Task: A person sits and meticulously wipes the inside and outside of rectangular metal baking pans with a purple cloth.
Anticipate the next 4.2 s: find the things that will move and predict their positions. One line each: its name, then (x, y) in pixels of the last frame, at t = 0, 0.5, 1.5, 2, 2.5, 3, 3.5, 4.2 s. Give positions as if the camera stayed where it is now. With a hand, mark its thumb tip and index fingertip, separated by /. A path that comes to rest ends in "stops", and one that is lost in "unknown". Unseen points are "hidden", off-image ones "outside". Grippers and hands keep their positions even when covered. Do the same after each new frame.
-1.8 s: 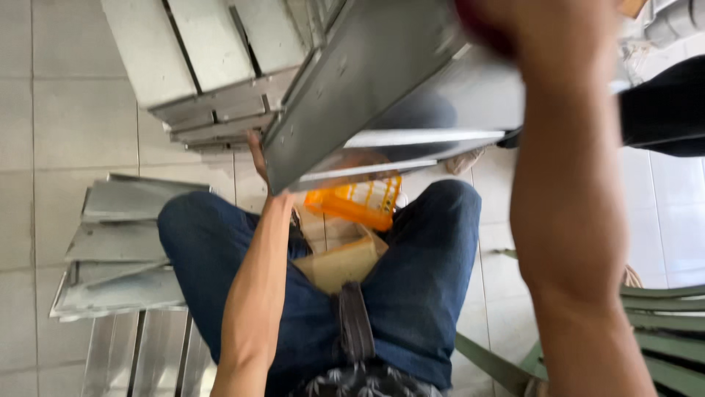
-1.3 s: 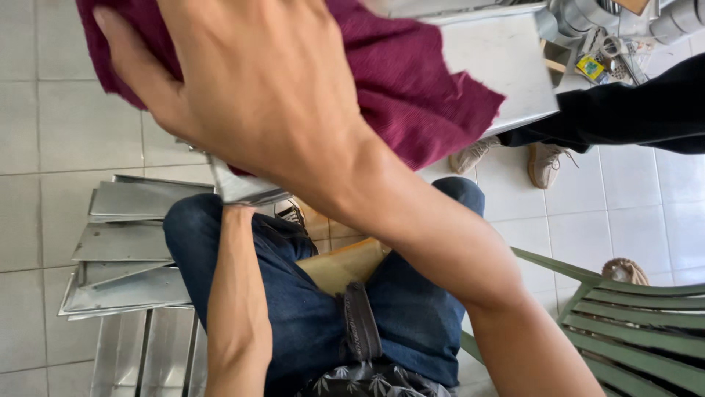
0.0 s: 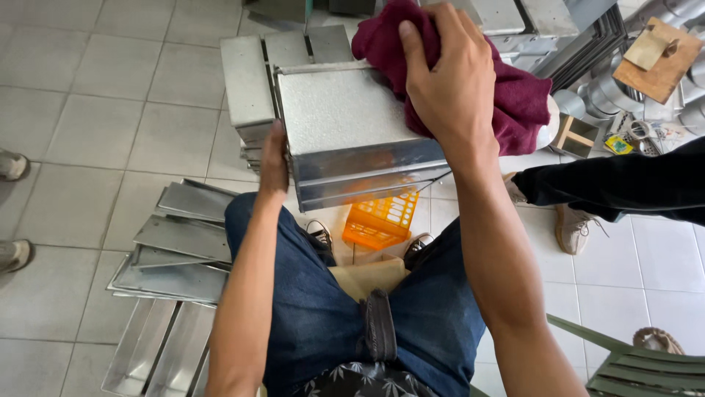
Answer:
metal triple loaf pan: (391, 121) (403, 134) (424, 139) (454, 145) (423, 145) (428, 146) (412, 124) (436, 129)
purple cloth: (457, 79) (389, 114) (454, 116) (403, 137) (533, 103) (548, 100) (519, 170) hidden
left hand: (276, 133)/(303, 140) (284, 139)/(302, 146) (316, 147)/(332, 144) (322, 177)/(316, 144) (323, 146)/(336, 162) (322, 142)/(338, 149) (320, 143)/(333, 137) (328, 144)/(337, 132)
right hand: (409, 34)/(422, 37) (331, 138)/(334, 117) (405, 135)/(410, 111) (353, 164)/(349, 131) (485, 114)/(489, 102) (532, 95)/(537, 88) (549, 105)/(545, 87) unknown

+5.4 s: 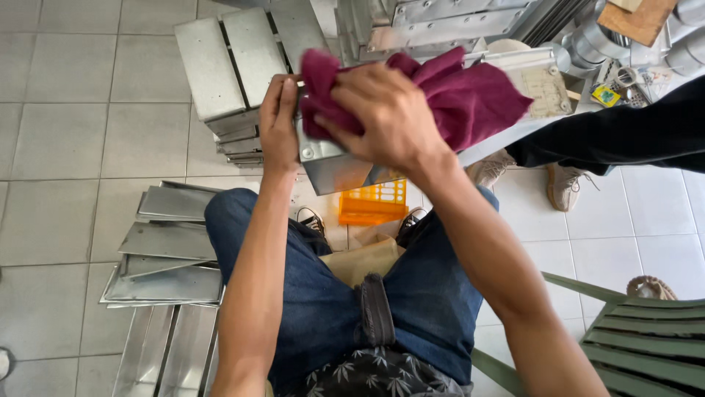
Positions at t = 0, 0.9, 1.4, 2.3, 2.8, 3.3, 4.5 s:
purple cloth: (419, 101) (392, 113) (391, 112) (378, 127) (414, 123) (409, 106) (478, 88)
left hand: (292, 85)/(308, 91) (293, 97)/(304, 101) (289, 99)/(286, 78) (297, 110)/(312, 111) (303, 103)/(327, 114) (313, 105)/(319, 108) (307, 108)/(315, 111)
right hand: (327, 112)/(339, 97) (355, 141)/(342, 108) (340, 144)/(327, 116) (326, 189)/(329, 169) (381, 155)/(369, 130) (384, 141)/(387, 110) (421, 83)/(427, 70)

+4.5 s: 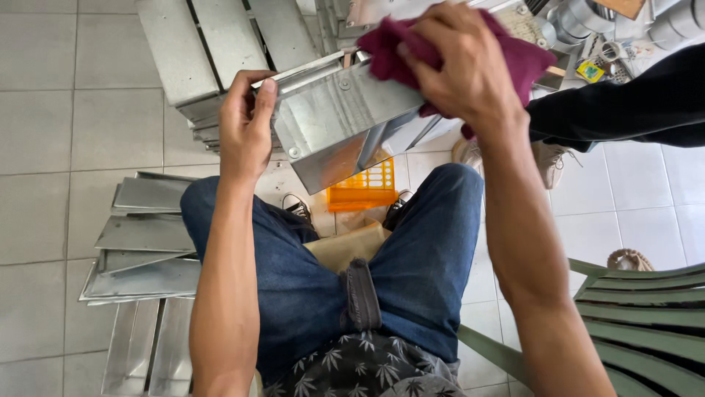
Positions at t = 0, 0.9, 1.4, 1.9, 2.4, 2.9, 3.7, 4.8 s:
metal triple loaf pan: (397, 99) (409, 93) (404, 99) (413, 143) (399, 133) (396, 108) (405, 83) (398, 90)
purple cloth: (457, 61) (422, 68) (505, 62) (528, 111) (521, 62) (491, 11) outside (502, 74)
left hand: (274, 88)/(284, 91) (279, 89)/(286, 93) (281, 102)/(291, 99) (334, 198)/(338, 184) (335, 204)/(336, 192) (301, 149)/(305, 139) (293, 148)/(294, 141) (296, 137)/(298, 105)
right hand: (397, 57)/(403, 42) (385, 82)/(395, 56) (488, 24)/(494, 15) (561, 132)/(554, 111) (525, 82)/(533, 81) (502, 17)/outside outside (522, 41)/(524, 42)

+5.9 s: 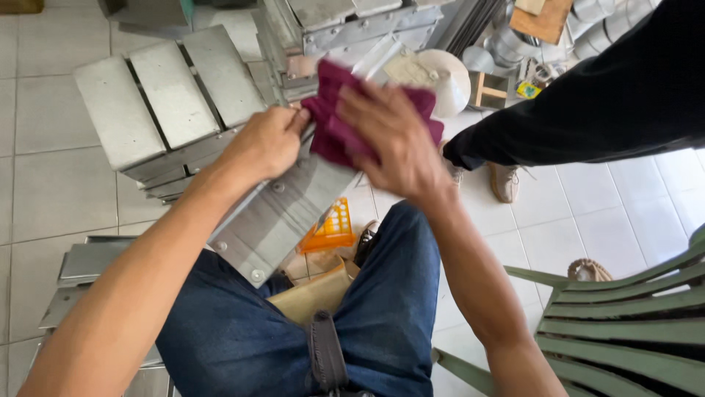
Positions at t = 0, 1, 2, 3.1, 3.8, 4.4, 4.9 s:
metal triple loaf pan: (325, 160) (336, 163) (330, 169) (299, 164) (302, 177) (318, 169) (317, 175)
purple cloth: (363, 119) (424, 87) (379, 115) (353, 180) (413, 153) (404, 161) (411, 163)
left hand: (311, 131)/(310, 160) (329, 143)/(328, 172) (324, 128)/(329, 149) (273, 134)/(274, 162) (203, 211)/(216, 209) (234, 188)/(261, 195) (256, 192)/(244, 184)
right hand: (348, 149)/(337, 113) (453, 83)/(451, 73) (398, 141)/(381, 112) (369, 175)/(362, 173) (403, 172)/(400, 171) (384, 165)/(395, 172) (428, 142)/(421, 150)

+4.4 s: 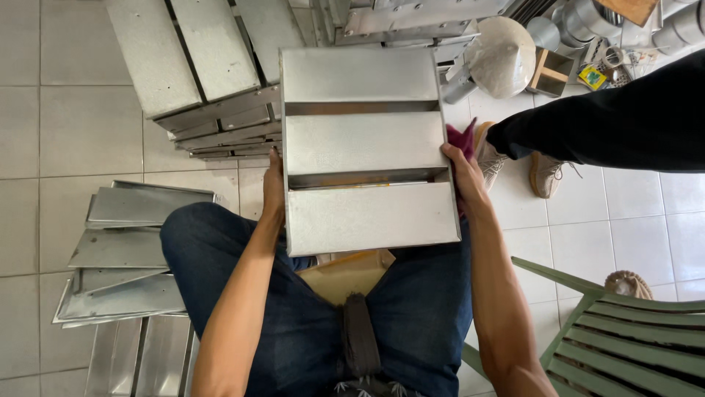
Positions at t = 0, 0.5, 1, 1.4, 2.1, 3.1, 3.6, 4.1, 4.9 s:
purple cloth: (463, 149) (476, 155) (362, 135) (318, 139) (297, 159) (313, 145) (355, 141) (400, 125) (307, 112)
left hand: (273, 155)/(298, 164) (296, 162)/(281, 149) (287, 163)/(279, 155) (278, 166)/(288, 150) (283, 167)/(287, 154) (290, 182)/(287, 163) (287, 182)/(282, 161) (287, 183)/(281, 160) (291, 186)/(281, 160)
right hand: (441, 151)/(447, 159) (505, 134)/(487, 141) (369, 161)/(365, 125) (302, 178)/(302, 134) (294, 197)/(296, 159) (280, 140)/(300, 146) (346, 134)/(360, 130) (425, 93)/(426, 104) (277, 100)/(278, 78)

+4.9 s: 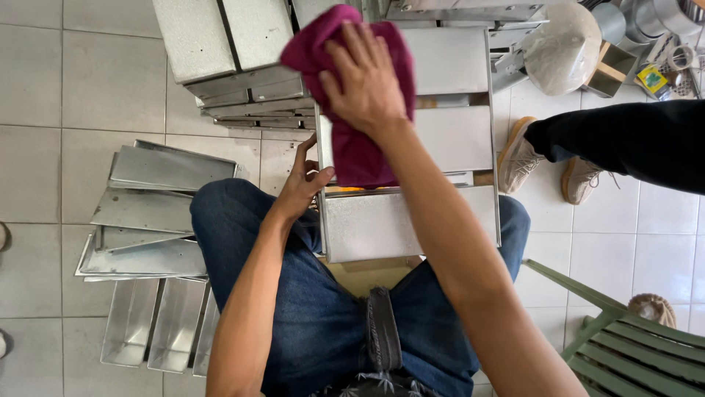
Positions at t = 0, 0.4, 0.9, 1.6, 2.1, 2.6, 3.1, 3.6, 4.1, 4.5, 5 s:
purple cloth: (358, 94) (408, 96) (438, 92) (401, 175) (453, 207) (363, 213) (453, 199) (411, 209) (447, 211) (361, 225) (475, 201)
left hand: (332, 174)/(320, 141) (334, 175)/(323, 139) (335, 173)/(324, 139) (326, 163)/(316, 140) (332, 161)/(320, 138) (322, 166)/(318, 144) (332, 159)/(322, 139) (324, 162)/(314, 143) (331, 179)/(319, 150) (324, 167)/(319, 150) (323, 172)/(312, 150)
right hand: (328, 77)/(330, 51) (393, 70)/(409, 31) (428, 44)/(450, 30) (427, 187)/(413, 162) (434, 220)/(439, 199) (321, 222)/(333, 205) (428, 200)/(440, 198) (386, 207)/(400, 204) (412, 197)/(432, 211) (322, 222)/(338, 217) (485, 206)/(486, 193)

